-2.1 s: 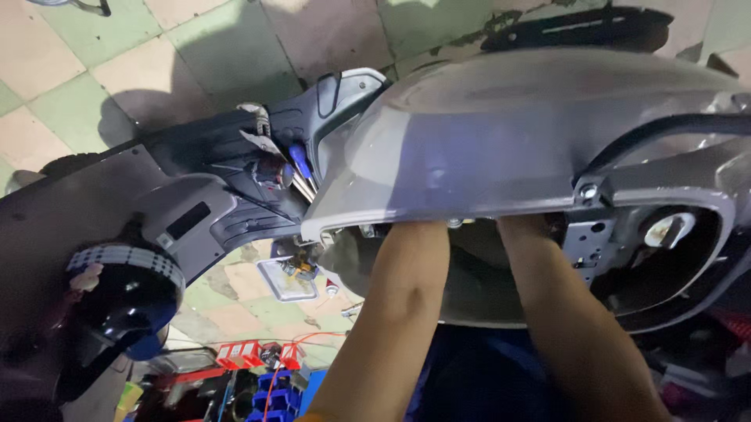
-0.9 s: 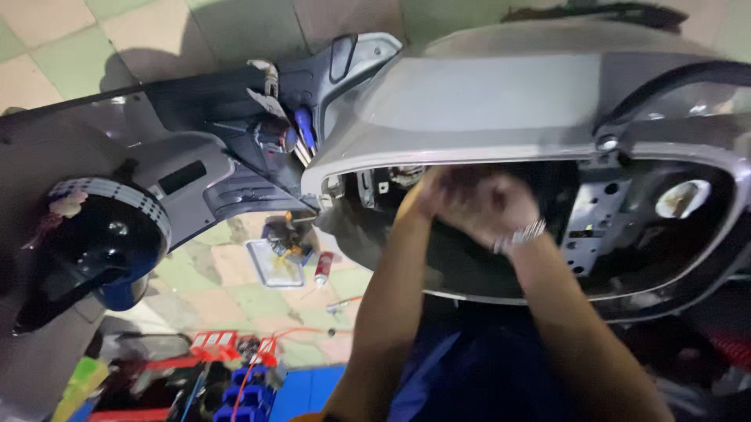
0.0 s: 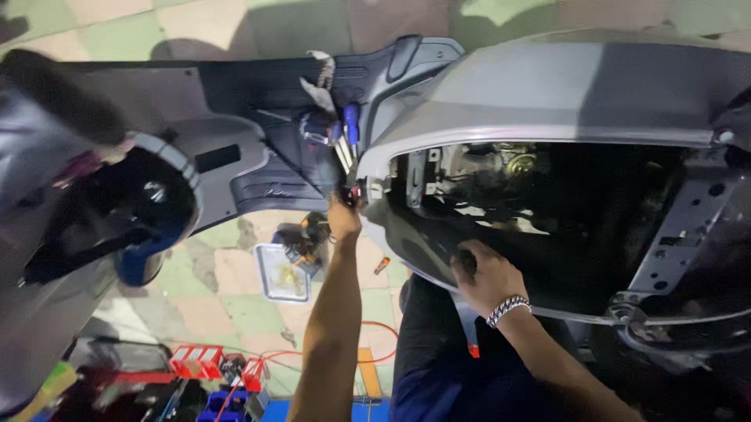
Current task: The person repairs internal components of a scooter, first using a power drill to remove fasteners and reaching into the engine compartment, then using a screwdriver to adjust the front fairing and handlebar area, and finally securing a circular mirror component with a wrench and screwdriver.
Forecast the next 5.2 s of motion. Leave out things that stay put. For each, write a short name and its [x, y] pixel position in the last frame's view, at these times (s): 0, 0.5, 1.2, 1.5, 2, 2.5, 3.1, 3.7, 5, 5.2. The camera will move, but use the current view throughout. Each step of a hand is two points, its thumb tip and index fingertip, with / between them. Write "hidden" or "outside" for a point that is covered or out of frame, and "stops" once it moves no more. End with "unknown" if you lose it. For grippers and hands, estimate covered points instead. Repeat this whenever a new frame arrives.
left hand: [360, 199]/[340, 190] [354, 186]/[340, 179] [513, 130]/[507, 120] [509, 128]/[500, 123] [503, 121]/[494, 116] [510, 119]/[502, 115] [516, 123]/[509, 119] [532, 131]/[527, 127] [496, 187]/[495, 179] [537, 204]/[534, 192]
right hand: [458, 259]/[463, 247] [531, 153]/[543, 145] [556, 99]/[563, 92] [558, 96]/[564, 89] [552, 103]/[558, 97] [549, 106]/[554, 101] [546, 108]/[551, 104] [540, 108]/[547, 103] [550, 117]/[551, 112] [556, 117]/[555, 111]

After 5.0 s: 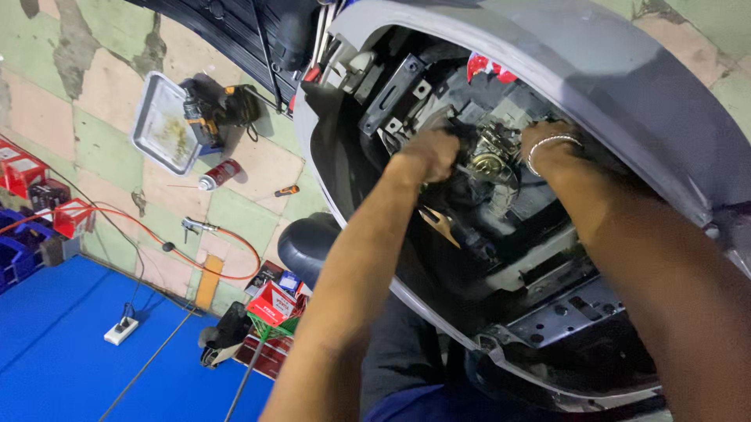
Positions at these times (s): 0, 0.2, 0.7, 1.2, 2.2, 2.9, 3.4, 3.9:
left hand: [448, 171]/[451, 165] [473, 209]/[477, 198] [528, 223]/[527, 215] [562, 177]/[553, 164] [535, 138]/[539, 152] [555, 146]/[556, 146] [584, 171]/[590, 159] [570, 174]/[566, 157]
right hand: [534, 141]/[536, 138] [537, 145]/[539, 141] [527, 154]/[529, 147] [544, 152]/[547, 139] [565, 161]/[565, 153] [577, 165]/[580, 160] [550, 150]/[549, 144] [541, 166]/[545, 142]

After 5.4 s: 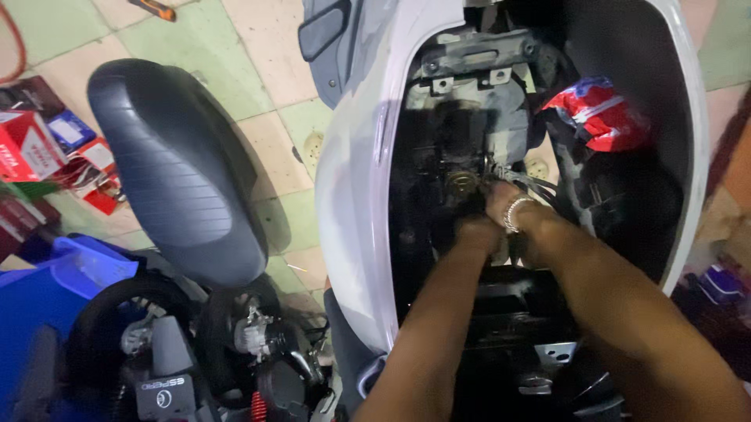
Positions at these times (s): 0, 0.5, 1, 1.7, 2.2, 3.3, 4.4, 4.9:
left hand: [504, 245]/[495, 223] [512, 245]/[505, 227] [507, 242]/[498, 225] [493, 240]/[483, 227] [501, 233]/[492, 221] [495, 280]/[497, 239] outside outside
right hand: [491, 211]/[498, 209] [508, 204]/[512, 200] [510, 212]/[516, 207] [484, 200]/[499, 206] [500, 202]/[511, 201] [494, 231]/[496, 225] outside [314, 407]/[323, 377]

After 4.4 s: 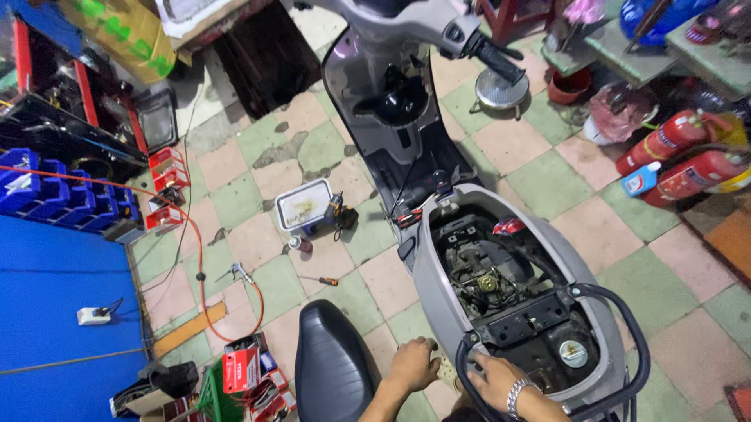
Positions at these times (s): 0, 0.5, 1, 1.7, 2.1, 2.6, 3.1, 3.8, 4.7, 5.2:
left hand: [438, 360]/[434, 349] [422, 382]/[420, 367] [325, 260]/[327, 250] [322, 122]/[325, 121] [319, 166]/[323, 165] [310, 174]/[312, 172] [308, 173]/[311, 170] [383, 202]/[383, 200] [394, 190]/[394, 190] [316, 109]/[321, 108]
right hand: [472, 374]/[474, 359] [437, 377]/[439, 365] [349, 255]/[354, 248] [351, 157]/[357, 155] [342, 171]/[349, 171] [336, 177]/[343, 178] [334, 175]/[341, 176] [368, 208]/[374, 211] [362, 215]/[366, 221] [365, 190]/[369, 190]

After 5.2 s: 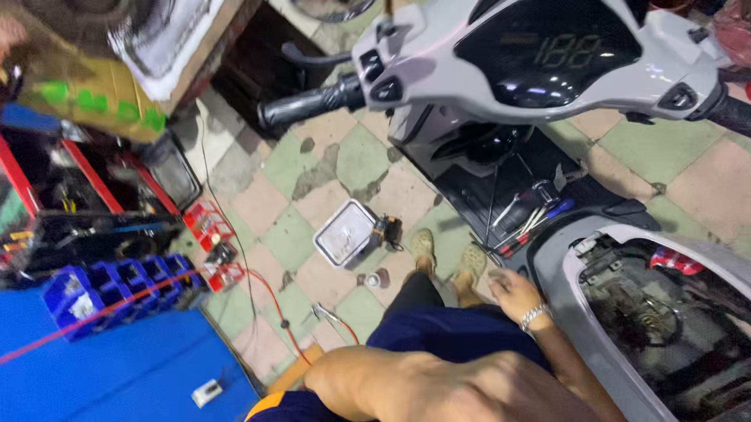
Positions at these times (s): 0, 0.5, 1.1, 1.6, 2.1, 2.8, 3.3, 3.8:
left hand: [527, 371]/[522, 350] [313, 378]/[307, 354] [242, 313]/[241, 302] [126, 206]/[126, 201] [134, 206]/[136, 208] outside outside outside
right hand: [488, 280]/[488, 272] [424, 278]/[427, 265] [308, 285]/[312, 274] [131, 200]/[139, 192] [122, 196]/[122, 198] unknown

